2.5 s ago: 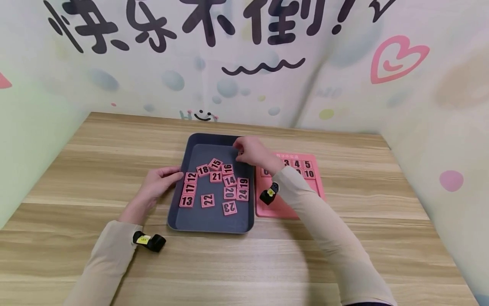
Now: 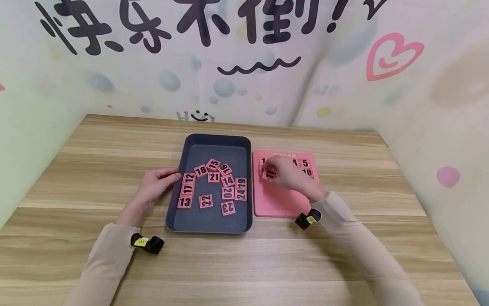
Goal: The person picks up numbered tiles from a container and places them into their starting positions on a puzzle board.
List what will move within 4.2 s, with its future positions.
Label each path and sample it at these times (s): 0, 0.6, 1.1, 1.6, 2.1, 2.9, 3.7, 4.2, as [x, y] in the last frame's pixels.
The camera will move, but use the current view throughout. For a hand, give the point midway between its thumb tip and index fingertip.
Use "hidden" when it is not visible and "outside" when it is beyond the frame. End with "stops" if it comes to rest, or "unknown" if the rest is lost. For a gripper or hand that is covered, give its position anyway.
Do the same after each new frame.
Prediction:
pink number tile 11: [270, 173] [271, 184] [267, 185] [264, 181] stops
right hand: [264, 175] [267, 185] [269, 185] [266, 183] [262, 170] [216, 161] [189, 171] [186, 176]

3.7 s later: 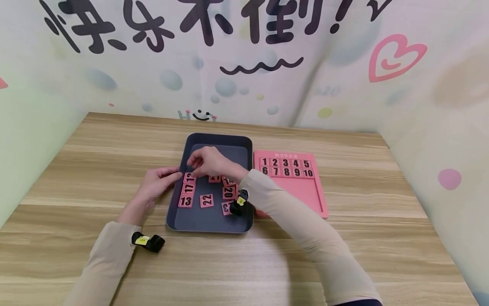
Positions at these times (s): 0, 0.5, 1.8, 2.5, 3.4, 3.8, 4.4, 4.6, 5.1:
pink number tile 12: [189, 177] [189, 177] [225, 155] [274, 171] [280, 183] stops
right hand: [190, 171] [187, 175] [224, 158] [272, 174] [279, 188] [279, 188] [278, 182] [266, 171] [233, 172]

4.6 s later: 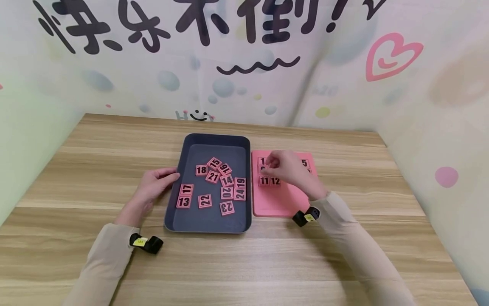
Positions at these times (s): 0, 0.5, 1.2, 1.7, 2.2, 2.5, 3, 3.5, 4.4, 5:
pink number tile 13: [183, 201] [183, 201] [183, 201] [183, 201] [183, 201] [183, 201] [183, 202] [183, 202] [200, 192] [247, 181]
right hand: [264, 170] [231, 172] [216, 179] [212, 181] [201, 189] [192, 193] [182, 203] [183, 203] [200, 193] [249, 182]

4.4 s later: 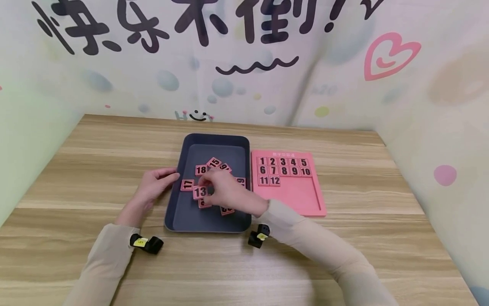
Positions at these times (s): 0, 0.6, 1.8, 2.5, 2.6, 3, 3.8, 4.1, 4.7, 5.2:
pink number tile 13: [200, 192] [247, 180] [286, 181] stops
pink number tile 14: [227, 180] [227, 180] [227, 180] [227, 180] [227, 180] [227, 180] [226, 180] [226, 180] [245, 171] [292, 177]
right hand: [200, 194] [248, 182] [288, 183] [279, 168] [272, 166] [240, 169] [224, 179] [224, 179] [245, 173] [292, 178]

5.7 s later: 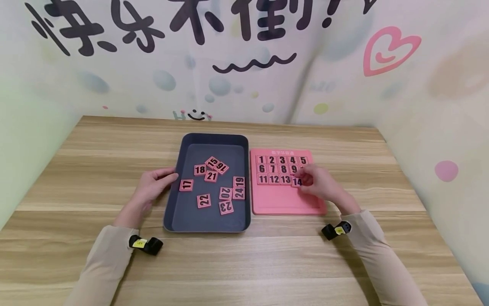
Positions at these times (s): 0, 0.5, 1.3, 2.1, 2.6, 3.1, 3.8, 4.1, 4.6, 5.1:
pink number tile 15: [212, 162] [212, 162] [212, 162] [212, 162] [212, 162] [210, 160] [219, 149] [237, 147] [284, 158] [308, 176]
right hand: [297, 183] [299, 180] [244, 158] [207, 153] [211, 160] [211, 161] [219, 151] [239, 149] [285, 161] [309, 178]

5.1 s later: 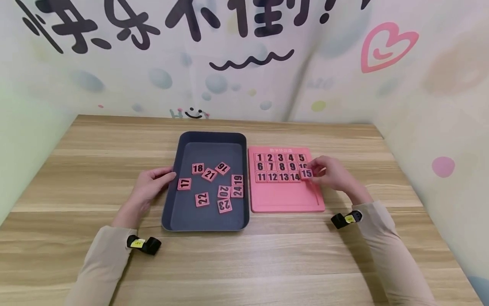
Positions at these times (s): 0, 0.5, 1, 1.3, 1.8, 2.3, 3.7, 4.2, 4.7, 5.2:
pink number tile 16: [222, 168] [222, 168] [222, 168] [222, 168] [222, 168] [222, 168] [237, 159] [268, 174] [268, 190] [263, 189]
right hand: [307, 175] [307, 179] [303, 176] [278, 162] [233, 160] [218, 163] [235, 161] [264, 179] [265, 194] [265, 194]

